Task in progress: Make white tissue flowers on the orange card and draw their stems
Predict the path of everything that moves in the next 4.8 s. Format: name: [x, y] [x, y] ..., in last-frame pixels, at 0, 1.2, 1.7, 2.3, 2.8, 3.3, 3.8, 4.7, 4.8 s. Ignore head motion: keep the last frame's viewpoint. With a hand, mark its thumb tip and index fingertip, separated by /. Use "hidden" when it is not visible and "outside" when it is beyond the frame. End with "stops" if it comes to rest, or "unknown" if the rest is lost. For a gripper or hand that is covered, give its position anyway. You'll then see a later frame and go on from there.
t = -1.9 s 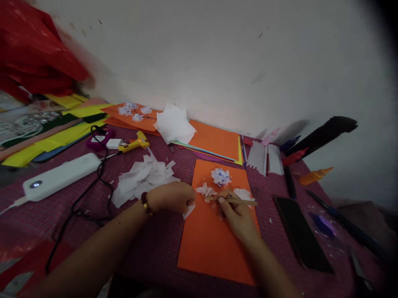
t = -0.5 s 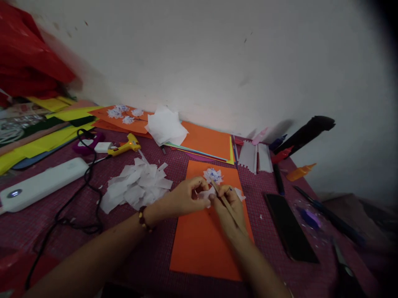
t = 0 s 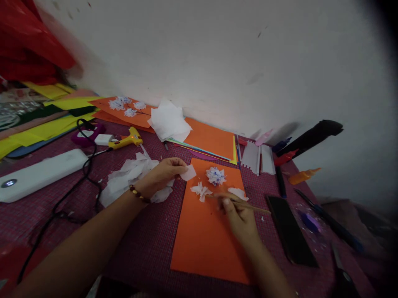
flat wooden stick: [240, 204] [232, 196] [232, 195] [229, 197] [226, 201] [224, 195] [235, 197] [220, 202] [222, 200]
white tissue square: [188, 173] [190, 186] [190, 189] [189, 190] [188, 189] [188, 189] [199, 194] [199, 189] [199, 189]
left hand: [189, 169]/[185, 170] [190, 184]/[189, 185] [187, 186]/[187, 187] [185, 185]/[186, 187] [185, 185]/[186, 186] [187, 185]/[186, 186] [200, 192]/[198, 190] [198, 182]/[197, 185] [198, 182]/[197, 185]
right hand: [224, 199]/[215, 198] [218, 194]/[215, 203] [220, 192]/[215, 193] [217, 194]/[213, 198] [212, 197]/[207, 198] [212, 191]/[208, 193] [221, 192]/[216, 192] [211, 199]/[204, 197] [211, 197]/[205, 197]

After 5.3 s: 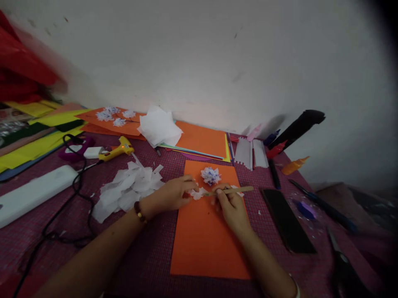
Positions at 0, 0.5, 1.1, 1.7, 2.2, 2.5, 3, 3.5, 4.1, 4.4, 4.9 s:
flat wooden stick: [229, 191] [226, 191] [221, 189] [229, 189] [224, 201] [221, 202] [221, 203] [222, 201] [228, 193] [219, 196] [212, 199]
white tissue square: hidden hidden hidden [165, 164] [207, 194] [205, 194] [203, 197] [195, 184] [191, 198] [194, 196] [195, 191]
left hand: [191, 196]/[199, 195] [194, 189]/[195, 191] [148, 157]/[148, 160] [166, 164]/[163, 168] [209, 196]/[202, 197] [209, 200]/[207, 190] [206, 199]/[199, 196] [195, 182]/[190, 185] [189, 195]/[190, 199] [194, 192]/[192, 195] [187, 180]/[188, 185]
right hand: [218, 189]/[214, 195] [213, 189]/[210, 195] [211, 188]/[208, 198] [217, 187]/[212, 189] [212, 196]/[215, 195] [210, 198]/[214, 196] [210, 198]/[215, 197] [213, 195]/[216, 193] [218, 192]/[212, 200] [209, 196]/[202, 199] [205, 199]/[196, 197]

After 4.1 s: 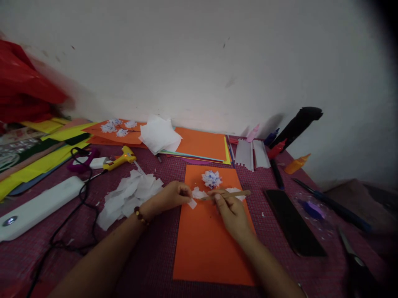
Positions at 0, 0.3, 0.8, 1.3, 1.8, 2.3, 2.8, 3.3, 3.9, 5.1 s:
flat wooden stick: [226, 195] [219, 199] [212, 202] [207, 210] [217, 197] [223, 197] stops
white tissue square: [192, 203] [195, 200] [195, 195] [196, 194] hidden hidden hidden hidden hidden hidden
white tissue square: hidden hidden hidden hidden hidden hidden hidden [148, 173] [175, 190] [182, 202]
left hand: [190, 200]/[191, 203] [195, 197]/[193, 199] [188, 185]/[189, 190] [184, 186]/[188, 189] [186, 187]/[188, 189] [186, 188]/[189, 190] [140, 160]/[143, 163] [144, 168]/[147, 168] [179, 181]/[178, 182] [181, 197]/[180, 197]
right hand: [216, 194]/[211, 203] [209, 199]/[202, 202] [204, 202]/[196, 201] [201, 204]/[194, 203] [208, 196]/[202, 199] [212, 197]/[207, 198] [210, 197]/[206, 200] [210, 199]/[207, 203] [211, 195]/[206, 197] [212, 196]/[210, 207]

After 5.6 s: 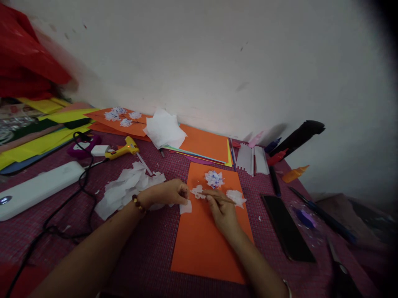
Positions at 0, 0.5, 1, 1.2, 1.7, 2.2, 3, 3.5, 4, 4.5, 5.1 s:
flat wooden stick: [218, 198] [224, 195] [219, 194] [219, 193] [226, 193] [215, 199] [203, 207] [219, 196] [225, 197] [218, 194] [235, 191]
white tissue square: [185, 207] [186, 208] [186, 208] [186, 210] [196, 197] [197, 196] [197, 192] [197, 196] hidden hidden hidden
white tissue square: hidden hidden hidden hidden hidden hidden hidden hidden hidden [175, 199] [193, 189]
left hand: [183, 202]/[185, 205] [183, 202]/[185, 205] [182, 202]/[185, 205] [183, 204]/[185, 207] [195, 193]/[194, 194] [193, 187]/[197, 188] [186, 184]/[194, 184] [187, 189]/[187, 193] [191, 190]/[193, 193] [168, 201]/[171, 199] [188, 190]/[188, 193]
right hand: [209, 197]/[201, 195] [216, 193]/[209, 199] [212, 193]/[206, 200] [212, 193]/[204, 196] [217, 192]/[208, 196] [207, 198]/[199, 199] [202, 203]/[196, 203] [210, 195]/[204, 197] [216, 196]/[209, 197] [210, 193]/[203, 200] [223, 189]/[217, 190]

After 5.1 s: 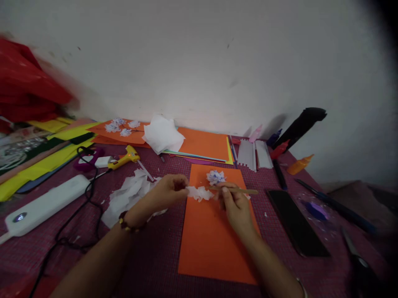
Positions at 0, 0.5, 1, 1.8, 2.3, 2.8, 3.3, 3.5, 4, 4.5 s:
flat wooden stick: [234, 190] [221, 205] [244, 190] [225, 198] [220, 200] [231, 196] [235, 190] [232, 191] [227, 193] [222, 192]
white tissue square: [192, 191] [205, 200] [191, 186] [204, 196] [201, 194] hidden hidden hidden hidden hidden
white tissue square: hidden hidden hidden hidden hidden hidden hidden hidden [188, 185] [193, 193]
left hand: [187, 192]/[187, 195] [209, 201]/[208, 203] [189, 188]/[186, 193] [202, 200]/[204, 199] [188, 192]/[195, 193] [186, 193]/[194, 193] [187, 188]/[191, 186] [161, 177]/[163, 169] [185, 186]/[184, 186] [189, 193]/[189, 195]
right hand: [222, 189]/[217, 190] [209, 202]/[214, 201] [237, 185]/[227, 188] [217, 196]/[211, 206] [213, 199]/[207, 201] [222, 193]/[217, 199] [229, 186]/[226, 191] [227, 188]/[224, 192] [222, 188]/[220, 195] [218, 188]/[214, 193]

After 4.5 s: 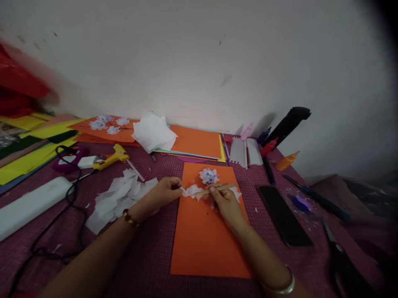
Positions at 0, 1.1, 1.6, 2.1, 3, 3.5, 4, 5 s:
flat wooden stick: [215, 190] [216, 195] [212, 198] [226, 192] [215, 195] [215, 200] [224, 196] [218, 193]
white tissue square: [186, 192] [195, 194] [194, 191] hidden hidden hidden hidden hidden
white tissue square: hidden hidden hidden hidden [194, 192] [198, 202] [181, 180] [190, 197]
white tissue square: hidden hidden hidden hidden [190, 197] [188, 231] [182, 245] [182, 245]
left hand: [182, 193]/[182, 194] [190, 196]/[192, 194] [180, 194]/[187, 193] [157, 176]/[161, 176] [189, 198]/[184, 196] [186, 230]/[187, 229] [181, 185]/[175, 187] [186, 197]/[186, 197]
right hand: [211, 186]/[207, 191] [210, 193]/[203, 200] [206, 198]/[198, 200] [216, 191]/[212, 196] [208, 195]/[207, 195] [206, 198]/[211, 205] [212, 193]/[208, 195] [210, 189]/[207, 195]

